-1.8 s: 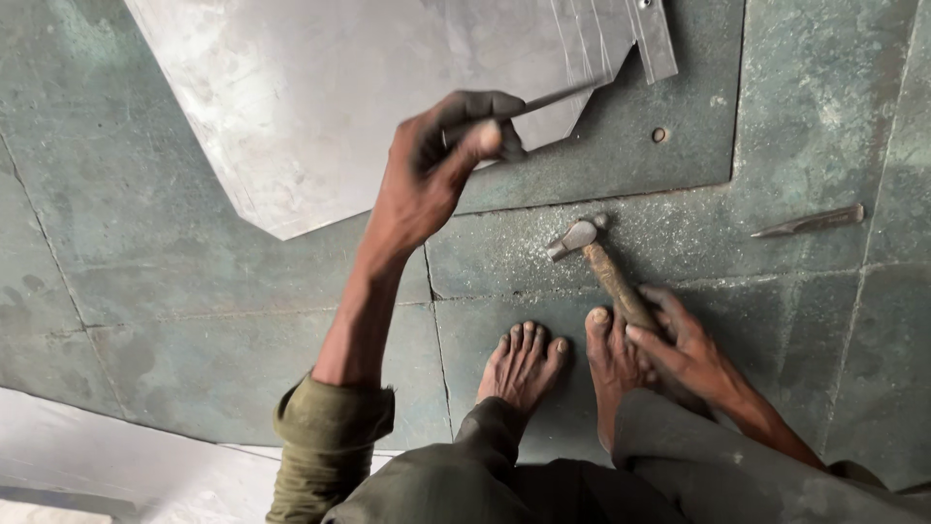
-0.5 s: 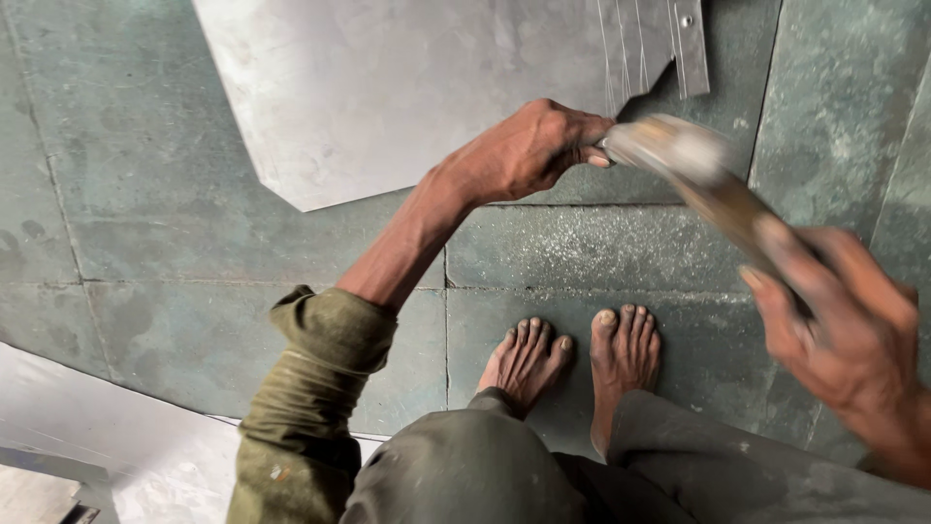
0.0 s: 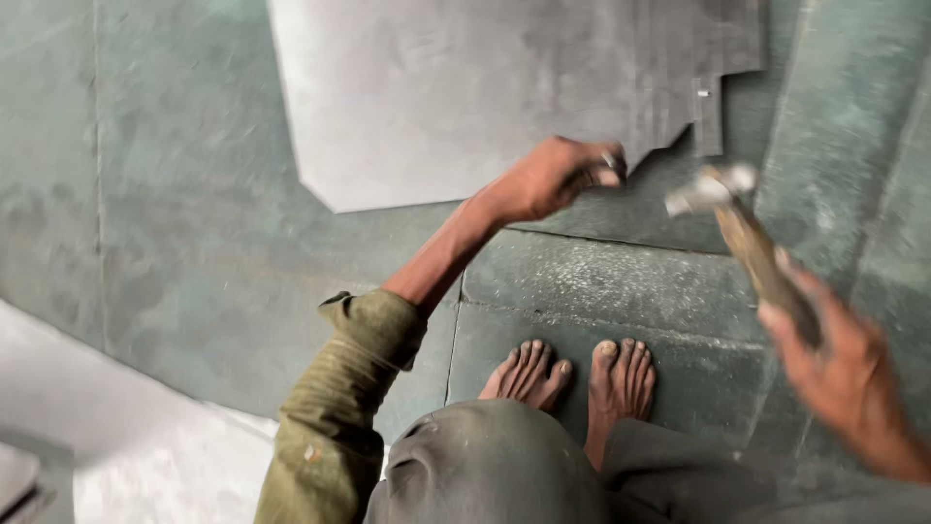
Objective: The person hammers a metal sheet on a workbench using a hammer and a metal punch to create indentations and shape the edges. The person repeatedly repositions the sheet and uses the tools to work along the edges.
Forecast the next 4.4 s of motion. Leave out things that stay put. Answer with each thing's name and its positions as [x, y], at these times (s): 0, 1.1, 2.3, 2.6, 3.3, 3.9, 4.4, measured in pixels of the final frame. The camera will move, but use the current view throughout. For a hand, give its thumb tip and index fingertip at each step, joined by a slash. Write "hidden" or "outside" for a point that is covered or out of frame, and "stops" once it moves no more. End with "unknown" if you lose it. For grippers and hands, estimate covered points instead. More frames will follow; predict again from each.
large notched metal sheet: [487, 76] [487, 76] [560, 82] [557, 95] [540, 95] stops
wooden-handled ball-peen hammer: [756, 255] [645, 315] [655, 314] [655, 314] [626, 324] [635, 330] [668, 331]
thin pointed metal punch: [612, 162] [607, 209] [452, 105] [525, 121] [589, 115] [556, 107] [594, 120]
left hand: [606, 171]/[614, 167] [607, 206]/[604, 191] [444, 83]/[451, 77] [522, 111]/[536, 111] [597, 114]/[616, 113] [554, 97]/[576, 98] [601, 133]/[625, 112]
right hand: [755, 313]/[773, 253] [633, 333]/[646, 297] [741, 112]/[725, 133] [757, 112]/[739, 127] [632, 365]/[642, 349] [647, 163]/[641, 180] [667, 374]/[687, 342]

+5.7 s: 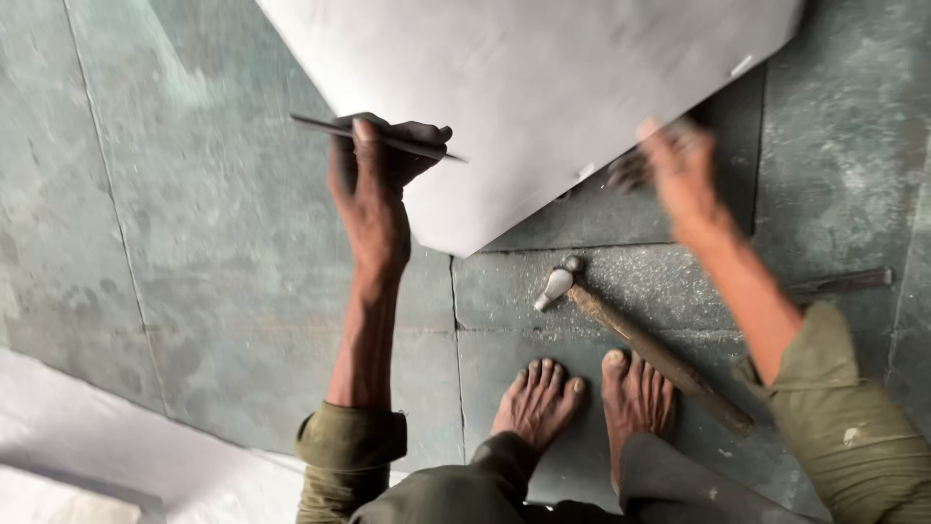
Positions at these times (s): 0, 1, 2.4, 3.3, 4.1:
large notched metal sheet: [524, 80] [497, 60] stops
wooden-handled ball-peen hammer: [640, 345] [660, 315] [651, 269] [695, 166] [704, 149]
thin pointed metal punch: [378, 138] [577, 109] [476, 279] [484, 254] [504, 208]
left hand: [376, 114]/[397, 108] [557, 151]/[585, 117] [500, 263]/[492, 260] [524, 252]/[509, 257] [501, 230]/[503, 219]
right hand: [646, 123]/[636, 132] [682, 362]/[700, 316] [676, 314]/[686, 263] [704, 234]/[707, 180] [710, 204]/[719, 155]

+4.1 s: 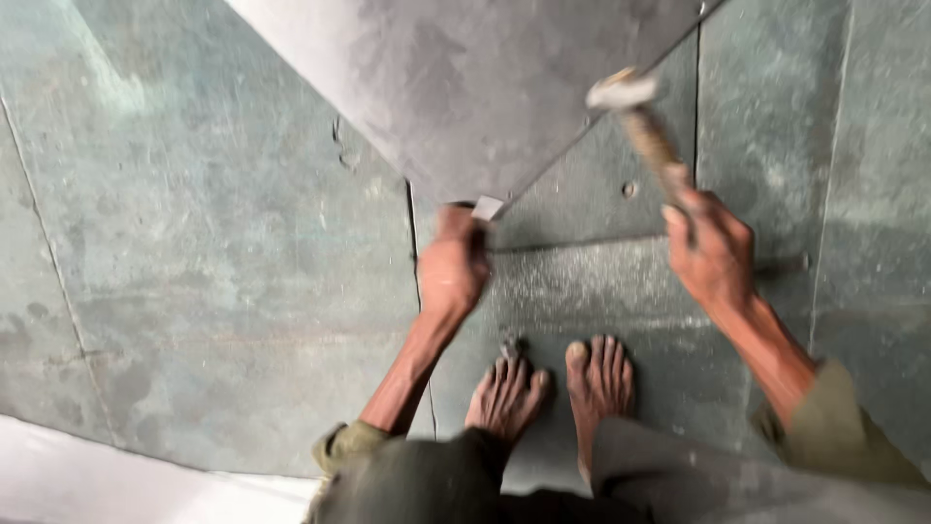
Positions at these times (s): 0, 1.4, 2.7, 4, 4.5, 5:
large notched metal sheet: [473, 70] [394, 98] [274, 56] [370, 87] [371, 76] [371, 76]
wooden-handled ball-peen hammer: [658, 153] [610, 155] [687, 285] [687, 285] [862, 289] [618, 317]
thin pointed metal punch: [480, 214] [289, 262] [299, 302] [468, 143] [569, 178] [497, 204]
left hand: [478, 234]/[480, 224] [319, 231]/[299, 227] [285, 276]/[296, 278] [456, 129]/[483, 132] [557, 188]/[561, 178] [528, 189]/[533, 189]
right hand: [666, 203]/[670, 159] [635, 205]/[628, 165] [506, 337]/[498, 315] [689, 302]/[732, 286] [778, 343]/[768, 299] [623, 329]/[634, 295]

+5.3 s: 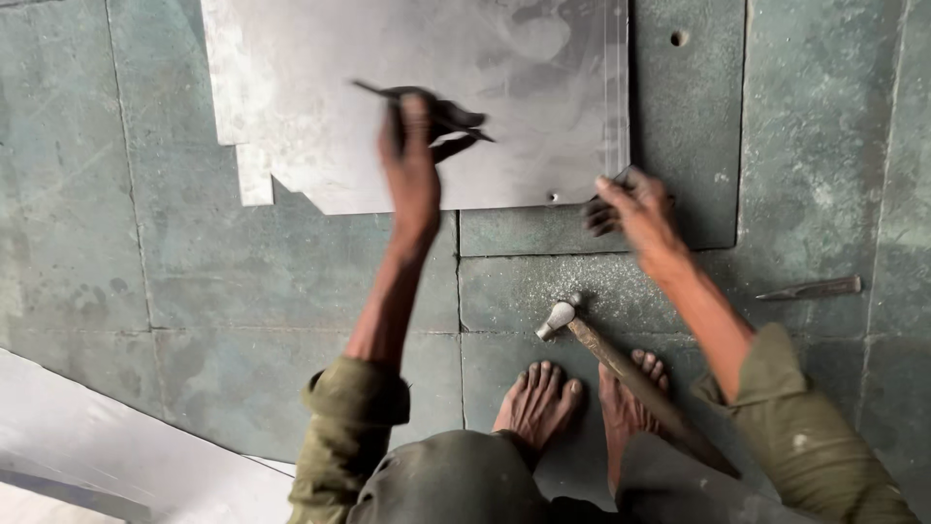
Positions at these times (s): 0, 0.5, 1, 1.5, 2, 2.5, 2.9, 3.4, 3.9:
large notched metal sheet: [422, 95] [449, 96] [457, 95] [457, 95] [457, 95] [457, 95] [457, 95] [529, 105] [516, 93]
wooden-handled ball-peen hammer: [637, 386] [637, 386] [637, 386] [750, 210] [729, 231] [693, 223] [618, 322] [610, 348] [610, 348]
thin pointed metal punch: [422, 111] [361, 162] [507, 149] [567, 159] [512, 132] [573, 197] [544, 223] [360, 161] [500, 143]
left hand: [419, 110]/[443, 116] [356, 154]/[364, 146] [506, 142]/[519, 152] [562, 170]/[555, 170] [521, 140]/[524, 150] [549, 205]/[565, 194] [530, 202]/[551, 190] [367, 155]/[387, 156] [503, 147]/[512, 151]
right hand: [619, 187]/[616, 197] [626, 176]/[611, 193] [630, 319]/[650, 300] [746, 275]/[779, 239] [744, 282]/[762, 252] [739, 308]/[760, 270] [620, 308]/[634, 295] [693, 135]/[674, 148] [628, 318]/[652, 324]

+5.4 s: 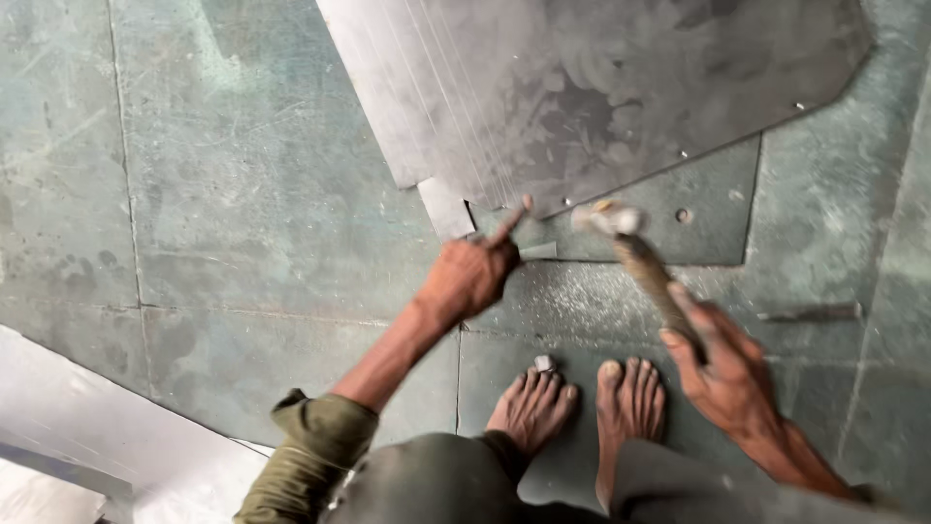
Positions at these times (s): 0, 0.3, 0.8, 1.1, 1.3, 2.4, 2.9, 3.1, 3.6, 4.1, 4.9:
large notched metal sheet: [575, 84] [575, 84] [575, 84] [604, 60] [591, 80] [482, 85] [509, 96] [582, 91] [604, 97] stops
wooden-handled ball-peen hammer: [655, 284] [649, 248] [814, 202] [769, 190] [748, 206] [720, 215] [760, 228] [770, 270] [680, 220] [665, 228] [602, 210]
thin pointed metal punch: [516, 253] [522, 273] [442, 256] [396, 247] [397, 253] [290, 207] [316, 197] [384, 202] [536, 293] [537, 293] [467, 217]
left hand: [519, 255]/[513, 250] [527, 270]/[514, 268] [502, 280]/[499, 273] [424, 240]/[424, 229] [421, 236]/[426, 241] [318, 192]/[320, 199] [334, 189]/[339, 198] [411, 204]/[417, 222] [544, 280]/[537, 279] [553, 280]/[540, 284] [476, 204]/[506, 171]
right hand: [670, 349]/[685, 306] [668, 290]/[665, 249] [787, 260]/[809, 222] [758, 251]/[784, 210] [744, 253]/[758, 215] [726, 263]/[732, 229] [775, 272]/[783, 244] [779, 314]/[786, 278] [702, 265]/[705, 232] [686, 278]/[682, 252] [629, 253]/[617, 218]

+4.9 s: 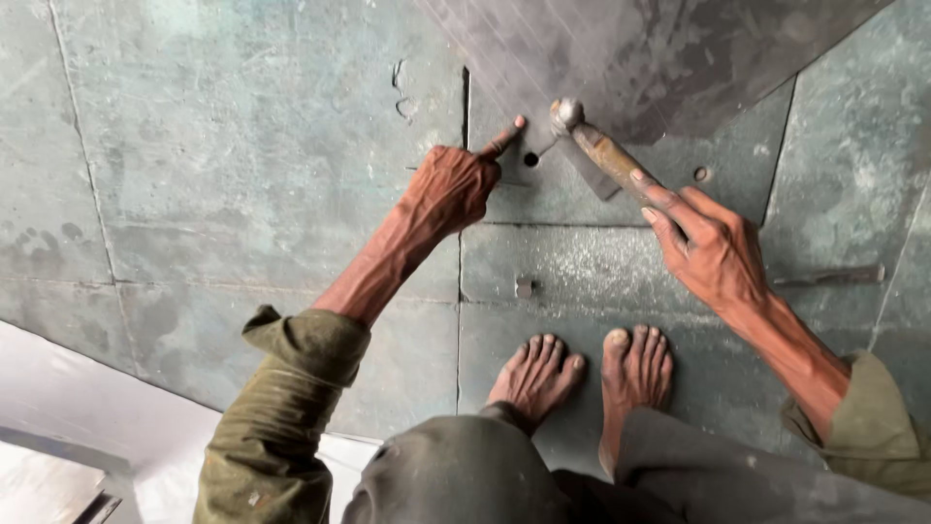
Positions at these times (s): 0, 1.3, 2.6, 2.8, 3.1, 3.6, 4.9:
wooden-handled ball-peen hammer: [618, 167] [686, 333] [761, 98] [803, 154] [779, 180] [790, 182] [844, 241]
thin pointed metal punch: [465, 176] [507, 325] stops
thick steel chisel: [831, 275] outside [664, 39] [600, 34] [597, 60] [613, 36] [619, 57]
left hand: [476, 163]/[509, 123] outside [663, 56]/[670, 38] [604, 50]/[610, 53] [598, 74]/[603, 80] [604, 39]/[614, 37] [619, 88]/[624, 81]
right hand: [647, 215]/[635, 176] [675, 344]/[693, 324] [795, 172]/[813, 109] [789, 190]/[819, 123] [771, 221]/[798, 159] [786, 223]/[816, 156] [794, 297]/[806, 271]

